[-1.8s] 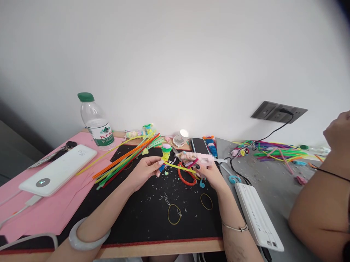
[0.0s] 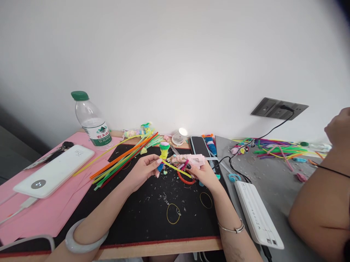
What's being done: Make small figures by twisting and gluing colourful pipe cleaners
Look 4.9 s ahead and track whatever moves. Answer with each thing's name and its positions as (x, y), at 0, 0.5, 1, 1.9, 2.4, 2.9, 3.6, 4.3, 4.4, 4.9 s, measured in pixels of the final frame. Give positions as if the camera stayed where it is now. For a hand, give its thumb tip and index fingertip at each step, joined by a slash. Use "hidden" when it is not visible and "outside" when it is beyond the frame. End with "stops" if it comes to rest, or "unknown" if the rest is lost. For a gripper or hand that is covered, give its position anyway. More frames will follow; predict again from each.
multicoloured pipe cleaner figure: (164, 156) (166, 159) (162, 155) (164, 156) (163, 154) (166, 159) (175, 189) (172, 169) (170, 164) (167, 157)
pink hot glue gun: (190, 160) (193, 158) (221, 150) (221, 156) stops
left hand: (162, 160)/(160, 164) (164, 164)/(159, 168) (161, 159)/(159, 162) (163, 160)/(161, 161) (162, 158)/(160, 161) (163, 161)/(162, 167) (171, 190)/(167, 192) (170, 172)/(167, 175) (169, 168)/(167, 171) (164, 162)/(163, 163)
right hand: (186, 165)/(185, 165) (187, 163)/(184, 159) (220, 156)/(224, 151) (176, 165)/(176, 171) (177, 163)/(177, 169) (176, 164)/(178, 170) (175, 173)/(179, 175) (176, 167)/(177, 172) (176, 167)/(174, 173) (175, 167)/(174, 174)

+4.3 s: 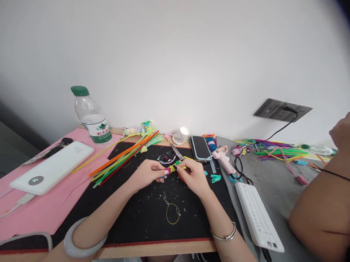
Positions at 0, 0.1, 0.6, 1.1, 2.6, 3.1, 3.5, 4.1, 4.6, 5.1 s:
multicoloured pipe cleaner figure: (172, 168) (171, 164) (168, 156) (171, 160) (171, 160) (173, 163) (174, 162) (174, 159) stops
left hand: (171, 172)/(168, 175) (169, 168)/(167, 170) (165, 161)/(163, 162) (165, 166)/(166, 163) (170, 165)/(169, 172) (173, 169)/(170, 177) (172, 166)/(174, 168) (172, 168)/(165, 161) (172, 166)/(167, 161) (170, 165)/(168, 161)

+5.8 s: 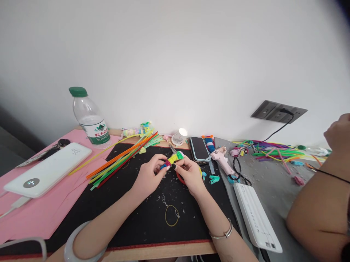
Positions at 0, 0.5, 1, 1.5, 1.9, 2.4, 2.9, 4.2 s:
multicoloured pipe cleaner figure: (172, 159) (171, 160) (175, 169) (174, 168) (176, 169) (174, 167) (176, 173) (168, 156)
pink hot glue gun: (221, 158) (221, 158) (221, 158) (221, 158) (221, 158) (221, 158) (221, 158) (203, 153)
left hand: (168, 167)/(167, 160) (166, 167)/(167, 161) (170, 174)/(173, 175) (169, 170)/(172, 173) (170, 172)/(174, 170) (169, 170)/(172, 167) (171, 174)/(176, 174) (161, 161)/(164, 158)
right hand: (173, 165)/(174, 168) (177, 164)/(175, 167) (181, 163)/(179, 165) (180, 164)/(178, 167) (182, 164)/(178, 166) (179, 166)/(176, 169) (180, 164)/(179, 167) (198, 159)/(195, 153)

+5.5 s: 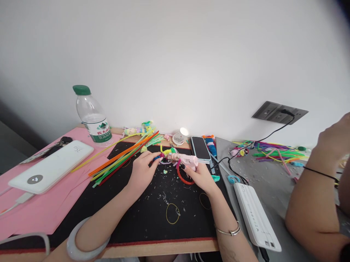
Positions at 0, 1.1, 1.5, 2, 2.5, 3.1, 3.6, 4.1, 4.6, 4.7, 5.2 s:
multicoloured pipe cleaner figure: (166, 153) (181, 172) (185, 184) (186, 185) (184, 180) (176, 172) (182, 180) (186, 184) (182, 179) (182, 177) (176, 172)
pink hot glue gun: (185, 159) (221, 156) stops
left hand: (159, 158)/(162, 154) (171, 171)/(175, 171) (176, 180)/(181, 183) (178, 183)/(178, 181) (175, 180)/(172, 181) (173, 173)/(168, 176) (176, 179)/(173, 184) (176, 182)/(172, 184) (174, 179)/(169, 182) (173, 177)/(169, 180) (172, 172)/(167, 175)
right hand: (184, 166)/(179, 163) (208, 153)/(204, 150) (181, 169)/(183, 172) (182, 167)/(185, 171) (183, 167)/(185, 171) (181, 167)/(183, 171) (180, 167)/(180, 171) (181, 167)/(181, 170) (181, 166)/(182, 170) (182, 166)/(182, 170) (179, 166)/(178, 170)

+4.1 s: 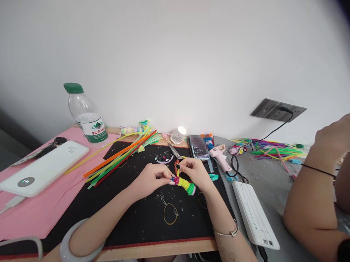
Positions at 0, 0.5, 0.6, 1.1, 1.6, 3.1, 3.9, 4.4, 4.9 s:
multicoloured pipe cleaner figure: (183, 183) (180, 179) (179, 176) (174, 172) (170, 167) (175, 161) stops
left hand: (173, 182)/(169, 184) (171, 179)/(166, 182) (171, 177)/(166, 180) (170, 172)/(165, 175) (169, 168)/(164, 171) (168, 163)/(162, 167) (169, 165)/(164, 162) (171, 170)/(171, 162) (171, 171)/(172, 165)
right hand: (178, 166)/(179, 170) (179, 165)/(180, 170) (179, 165)/(179, 170) (177, 166)/(175, 170) (175, 165)/(174, 168) (176, 163)/(182, 150) (177, 165)/(180, 150) stops

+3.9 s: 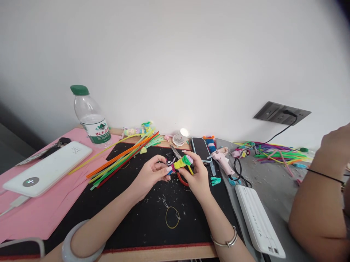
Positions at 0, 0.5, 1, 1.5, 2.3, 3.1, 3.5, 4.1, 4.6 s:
multicoloured pipe cleaner figure: (178, 164) (178, 164) (178, 166) (177, 166) (176, 170) (176, 171) (174, 162) (171, 158) (167, 157)
pink hot glue gun: (223, 159) (223, 159) (223, 159) (223, 159) (223, 159) (223, 159) (220, 155) (222, 154) (191, 162)
left hand: (172, 167)/(167, 164) (174, 172)/(174, 165) (173, 174)/(175, 167) (173, 173)/(174, 166) (173, 174)/(174, 170) (174, 175)/(175, 172) (169, 169)/(169, 165) (167, 165)/(165, 160) (166, 162)/(162, 159)
right hand: (180, 168)/(183, 153) (181, 167)/(183, 150) (179, 167)/(183, 151) (180, 167)/(175, 167) (181, 166)/(178, 168) (180, 167)/(179, 169) (212, 155)/(210, 151) (221, 163)/(227, 155) (188, 167)/(182, 158)

